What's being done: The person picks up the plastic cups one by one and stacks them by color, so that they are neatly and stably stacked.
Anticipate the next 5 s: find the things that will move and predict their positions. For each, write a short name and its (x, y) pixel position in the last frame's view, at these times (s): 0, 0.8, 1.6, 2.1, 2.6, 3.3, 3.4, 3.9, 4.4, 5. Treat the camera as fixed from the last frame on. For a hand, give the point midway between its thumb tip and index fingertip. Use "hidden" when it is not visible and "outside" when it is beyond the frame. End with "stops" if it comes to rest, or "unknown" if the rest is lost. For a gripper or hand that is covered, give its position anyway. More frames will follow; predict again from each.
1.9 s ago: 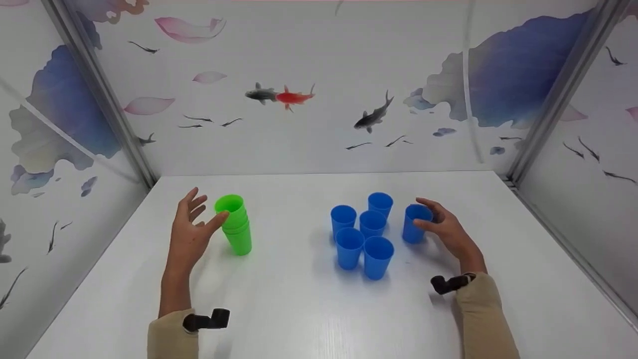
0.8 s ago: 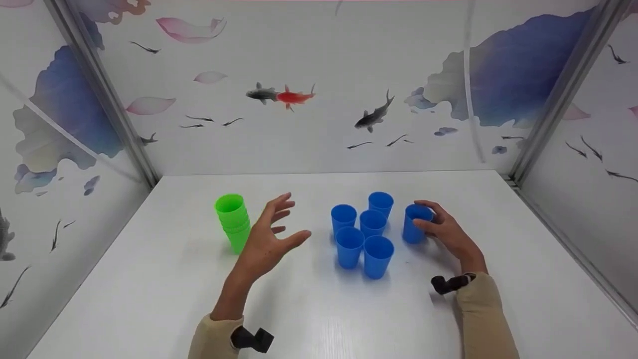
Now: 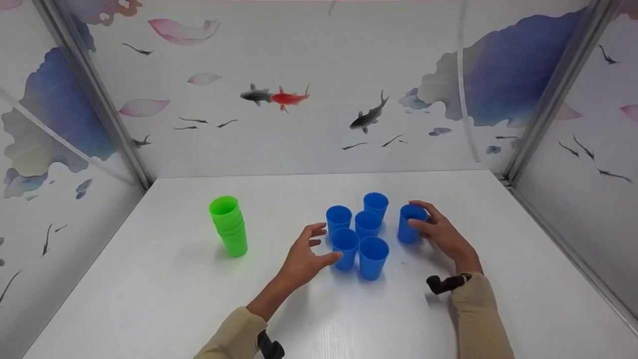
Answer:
blue plastic cup: (345, 249) (344, 249) (341, 241) (342, 212) (366, 192) (403, 190) (405, 191) (414, 195) (411, 196) (411, 202)
left hand: (339, 238) (347, 241) (347, 232) (348, 204) (373, 184) (407, 180) (410, 181) (420, 185) (416, 186) (415, 192)

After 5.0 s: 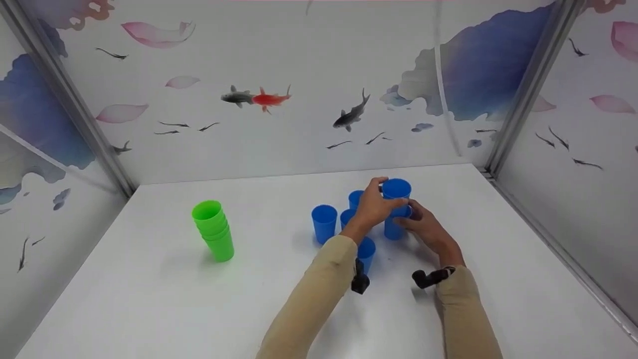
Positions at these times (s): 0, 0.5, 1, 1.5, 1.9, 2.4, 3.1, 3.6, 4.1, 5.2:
blue plastic cup: (324, 222) (324, 222) (324, 222) (324, 222) (324, 222) (325, 224) (320, 207) (332, 182) (353, 171) (399, 185)
left hand: (399, 188) (383, 185) (350, 185) (336, 193) (334, 206) (330, 216) (326, 197) (338, 172) (358, 159) (403, 174)

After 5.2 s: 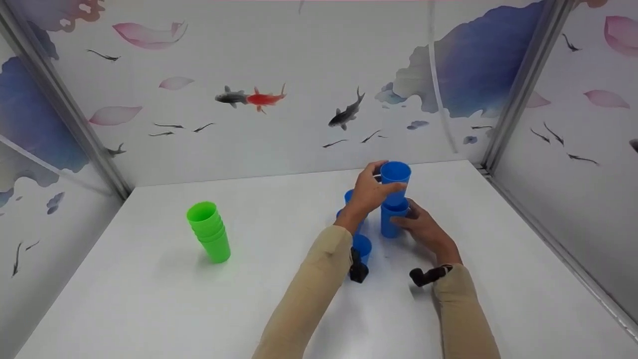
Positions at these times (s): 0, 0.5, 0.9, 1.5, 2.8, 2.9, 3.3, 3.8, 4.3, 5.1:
blue plastic cup: (395, 182) (397, 200) stops
blue plastic cup: (362, 248) (362, 248) (362, 248) (362, 248) (362, 248) (362, 248) (355, 255) (359, 248) (370, 232) (379, 193)
left hand: (398, 172) (398, 180) (388, 181) (369, 192) (362, 238) (362, 240) (364, 246) (367, 240) (376, 223) (385, 184)

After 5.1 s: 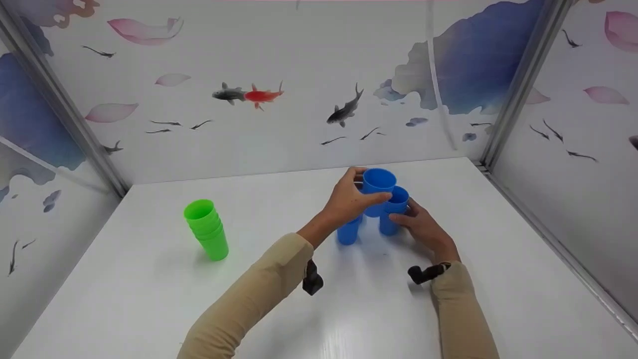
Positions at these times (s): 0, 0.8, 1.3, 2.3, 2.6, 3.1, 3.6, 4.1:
blue plastic cup: (377, 191) (390, 172) (394, 177) (396, 193) stops
left hand: (383, 182) (394, 162) (397, 168) (391, 184) (375, 188) (351, 198) (355, 211) (356, 214)

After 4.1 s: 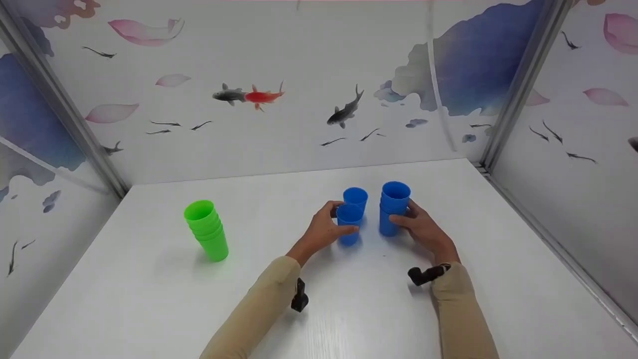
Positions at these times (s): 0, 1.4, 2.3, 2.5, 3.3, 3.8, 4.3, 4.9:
blue plastic cup: (349, 224) (367, 186) (387, 167) (389, 170) (396, 181) (396, 189) stops
left hand: (356, 215) (372, 175) (392, 155) (392, 158) (399, 169) (375, 161) (356, 170) (359, 187)

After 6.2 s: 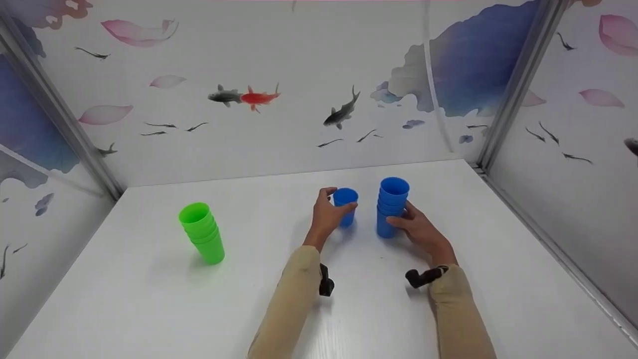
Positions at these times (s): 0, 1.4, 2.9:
blue plastic cup: (345, 207) (370, 158) (396, 184)
left hand: (349, 195) (375, 145) (385, 168)

